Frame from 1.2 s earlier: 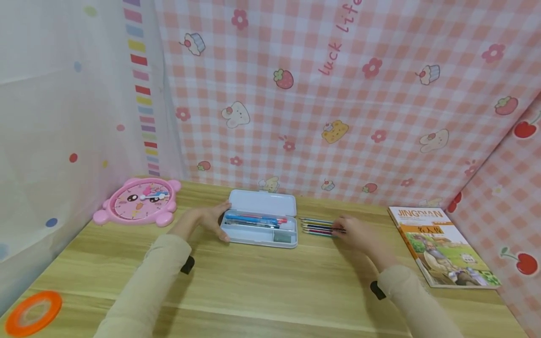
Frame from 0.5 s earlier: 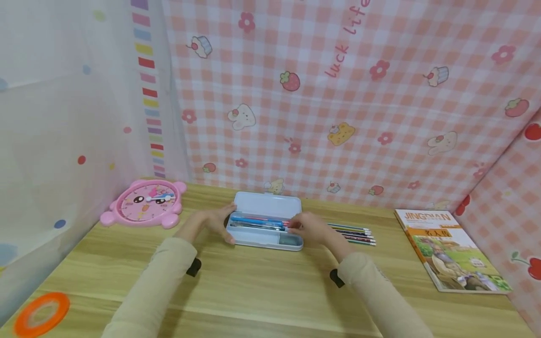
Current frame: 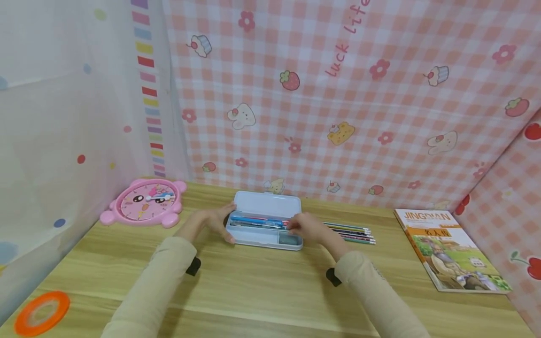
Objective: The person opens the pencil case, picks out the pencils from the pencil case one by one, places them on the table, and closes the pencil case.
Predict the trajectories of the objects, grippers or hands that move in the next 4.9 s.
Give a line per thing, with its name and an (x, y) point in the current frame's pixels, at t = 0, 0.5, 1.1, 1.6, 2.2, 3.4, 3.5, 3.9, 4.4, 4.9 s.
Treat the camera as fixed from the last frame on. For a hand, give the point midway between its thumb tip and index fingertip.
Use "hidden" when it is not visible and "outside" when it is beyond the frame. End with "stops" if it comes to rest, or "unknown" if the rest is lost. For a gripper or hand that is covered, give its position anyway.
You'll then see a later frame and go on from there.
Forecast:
green striped pencil: (264, 223) (282, 225) (317, 227) (336, 238) (341, 242) stops
right hand: (286, 228) (303, 225) (336, 230) (354, 240) (360, 243) (297, 214) (297, 211) (299, 207) (298, 207) (299, 195)

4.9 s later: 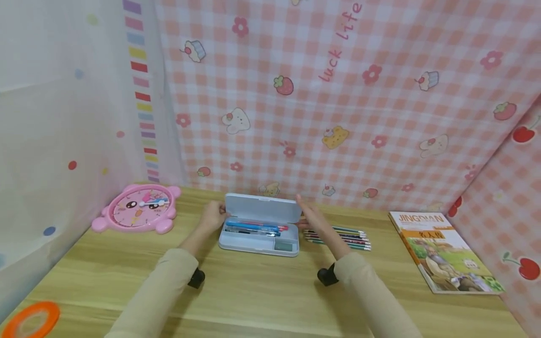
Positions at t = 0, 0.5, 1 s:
left hand: (231, 211) (230, 208) (231, 222)
right hand: (294, 199) (293, 214) (288, 230)

